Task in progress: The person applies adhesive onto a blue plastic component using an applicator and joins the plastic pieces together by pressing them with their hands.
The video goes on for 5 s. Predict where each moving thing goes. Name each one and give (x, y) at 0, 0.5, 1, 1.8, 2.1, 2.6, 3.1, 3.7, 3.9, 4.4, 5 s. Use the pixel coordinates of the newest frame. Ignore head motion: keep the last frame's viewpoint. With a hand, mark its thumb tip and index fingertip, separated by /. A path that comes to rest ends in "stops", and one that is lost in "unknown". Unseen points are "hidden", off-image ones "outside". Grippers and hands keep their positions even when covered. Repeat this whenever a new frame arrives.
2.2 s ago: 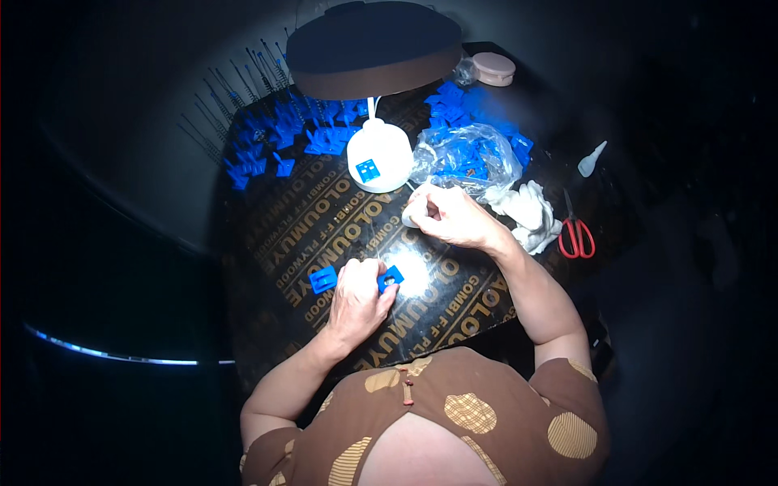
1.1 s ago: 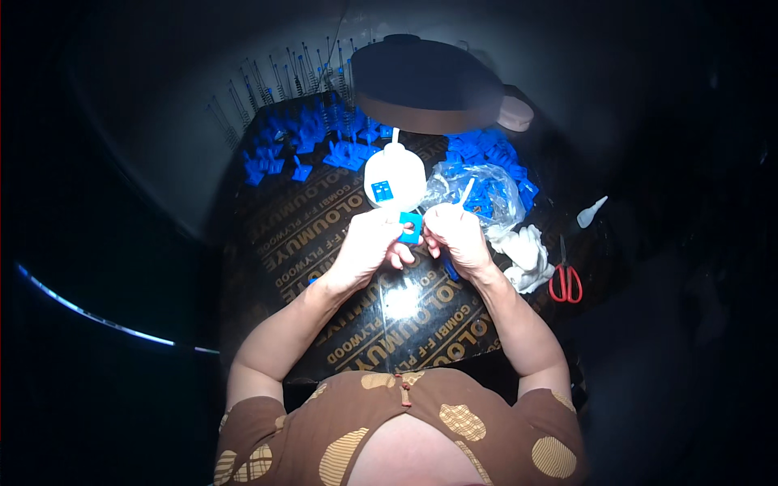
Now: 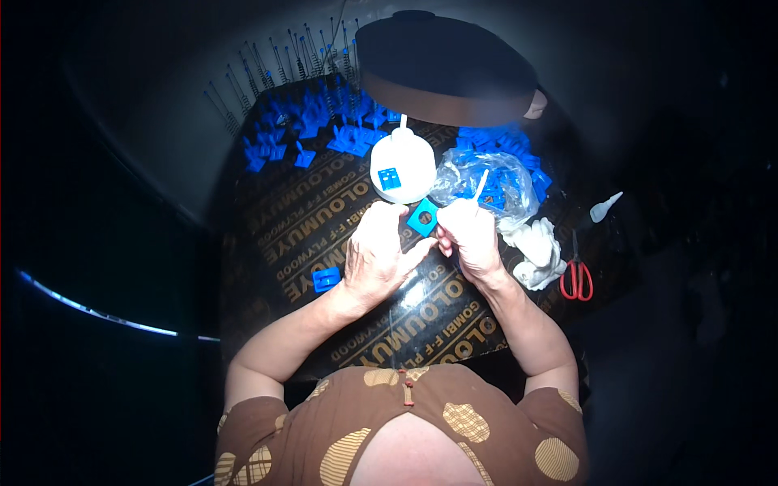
blue plastic plate with round hole: (423, 219) (417, 224) (410, 210) (378, 217) (374, 227) (374, 229) (388, 240) stops
small white glue bottle with long nozzle: (470, 208) (467, 214) (463, 202) (438, 220) (439, 217) (439, 220) (448, 216) (448, 217) stops
left hand: (423, 239)/(408, 210) (419, 242)/(410, 215) (405, 219)/(412, 218) (360, 226)/(389, 216) (358, 236)/(392, 220) (355, 240)/(392, 223) (366, 245)/(408, 234) (373, 248)/(414, 237) (371, 248)/(415, 237) (373, 248)/(411, 239) (379, 249)/(412, 242)
right hand: (443, 213)/(443, 222) (436, 220)/(436, 229) (444, 210)/(438, 210) (435, 216)/(424, 213) (436, 216)/(436, 225) (445, 216)/(439, 220) (457, 215)/(441, 213) (459, 214)/(443, 214) (458, 215)/(443, 216) stops

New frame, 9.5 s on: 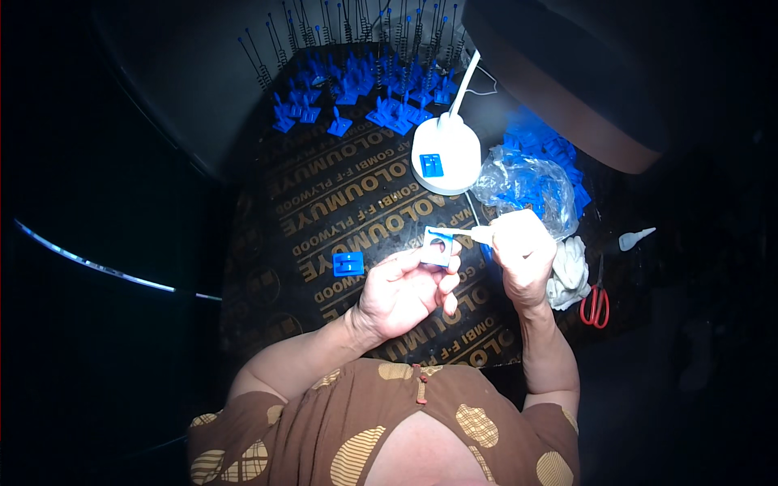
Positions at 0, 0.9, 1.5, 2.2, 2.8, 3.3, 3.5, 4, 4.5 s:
blue plastic plate with round hole: (438, 247) (429, 240) (423, 235) (425, 235) (426, 238) (426, 238) (426, 238) (430, 241) (433, 244)
left hand: (419, 249)/(451, 254) (409, 244)/(449, 244) (400, 241)/(443, 238) (405, 241)/(444, 238) (407, 242)/(445, 240) (403, 242)/(441, 239) (404, 243)/(442, 240) (410, 245)/(447, 243) (410, 247)/(448, 246)
right hand: (493, 238)/(493, 237) (512, 223)/(498, 223) (512, 219)/(493, 221) (502, 222)/(497, 222) (498, 226)/(495, 223) (505, 222)/(500, 221) (506, 223)/(498, 223) (492, 229)/(489, 226) (490, 231)/(489, 228)

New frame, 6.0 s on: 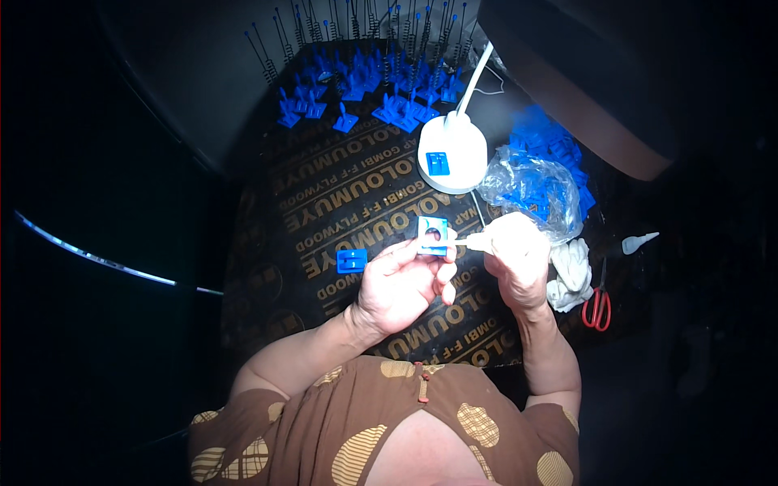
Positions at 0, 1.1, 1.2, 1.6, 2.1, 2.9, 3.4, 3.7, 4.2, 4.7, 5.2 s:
blue plastic plate with round hole: (433, 236) (427, 233) (427, 232) (424, 232) (421, 231) (325, 247) (313, 268) (314, 274) (298, 279) (303, 266) (384, 252)
small white glue bottle with long nozzle: (487, 242) (495, 240) (495, 240) (501, 235) (506, 212) (453, 230) stops
blue plastic base with prongs: (351, 260) (351, 260) (351, 260) (351, 260) (351, 260) (351, 260) (351, 260) (351, 260) (350, 258) (349, 263) (417, 283)
left hand: (413, 239)/(448, 237) (403, 234)/(439, 234) (402, 235)/(441, 232) (400, 235)/(439, 233) (399, 233)/(437, 228) (300, 259)/(346, 234) (295, 276)/(333, 254) (295, 283)/(335, 258) (280, 291)/(318, 265) (278, 277)/(322, 251) (370, 272)/(388, 244)
right hand: (490, 240)/(487, 240) (498, 236)/(493, 238) (498, 236)/(496, 234) (510, 234)/(498, 230) (513, 226)/(497, 213) (446, 238)/(454, 220) (446, 235)/(459, 203) (474, 249)/(483, 225) (365, 255)/(366, 237) (360, 270)/(375, 251) (424, 284)/(411, 271)

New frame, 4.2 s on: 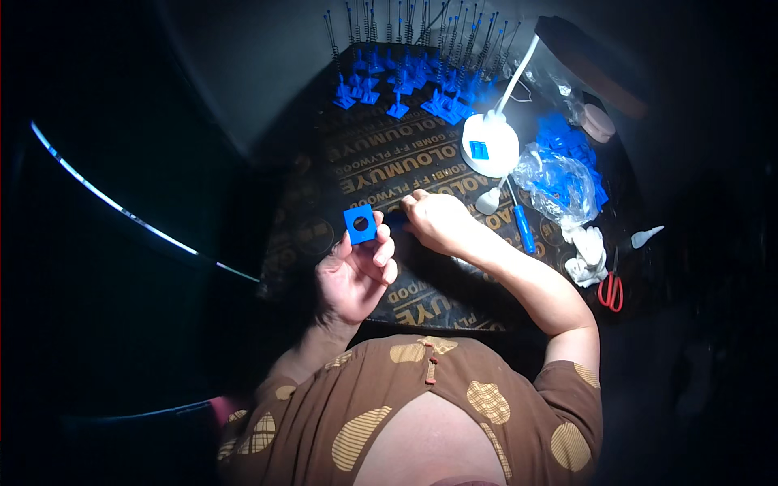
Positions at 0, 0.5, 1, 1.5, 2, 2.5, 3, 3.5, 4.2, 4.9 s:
blue plastic plate with round hole: (360, 224) (367, 211) (444, 201) (491, 232) (494, 236) (490, 239) (493, 242) (495, 244) (499, 244) (496, 255)
blue plastic base with prongs: (399, 221) (406, 216) (469, 228) (494, 230) (499, 233) (505, 235) (509, 238) (510, 239) (513, 240) (508, 259)
left hand: (342, 232)/(379, 214) (344, 217)/(384, 202) (434, 213)/(445, 197) (477, 249)/(496, 220) (478, 254)/(496, 223) (478, 256)/(498, 223) (483, 260)/(502, 225) (485, 261)/(502, 225) (490, 263)/(505, 226) (488, 289)/(525, 234)
right hand: (409, 224)/(412, 208) (411, 228)/(424, 215) (472, 235)/(460, 226) (490, 245)/(476, 226) (494, 252)/(482, 227) (494, 254)/(484, 229) (497, 260)/(487, 231) (501, 261)/(489, 230) (505, 263)/(489, 233) (508, 264)/(486, 241)

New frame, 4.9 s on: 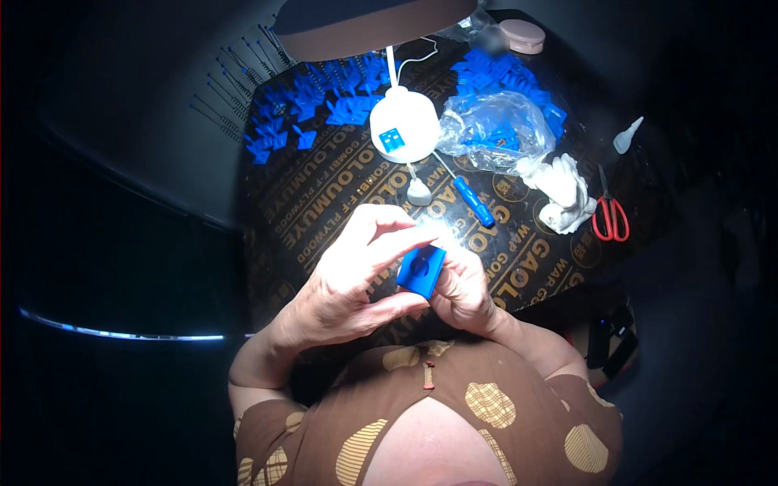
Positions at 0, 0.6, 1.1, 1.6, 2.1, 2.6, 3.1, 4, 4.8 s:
blue plastic plate with round hole: (419, 269) (415, 272) (428, 253) (427, 258) (428, 258) (418, 266) (417, 263) (430, 243) (422, 244)
blue plastic base with prongs: (425, 275) (420, 277) (428, 258) (427, 262) (430, 260) (421, 267) (420, 264) (430, 248) (424, 247)
left hand: (423, 308)/(435, 238) (423, 304)/(438, 246) (416, 290)/(420, 219) (411, 286)/(415, 232) (408, 295)/(398, 226) (424, 297)/(407, 248) (418, 293)/(403, 266) (406, 277)/(383, 225) (426, 280)/(400, 247)
right hand: (441, 269)/(412, 251) (442, 265)/(406, 258) (457, 253)/(407, 246) (452, 249)/(407, 252) (454, 256)/(411, 251) (437, 272)/(407, 247) (432, 268)/(409, 251) (459, 248)/(420, 243) (440, 251)/(416, 240)

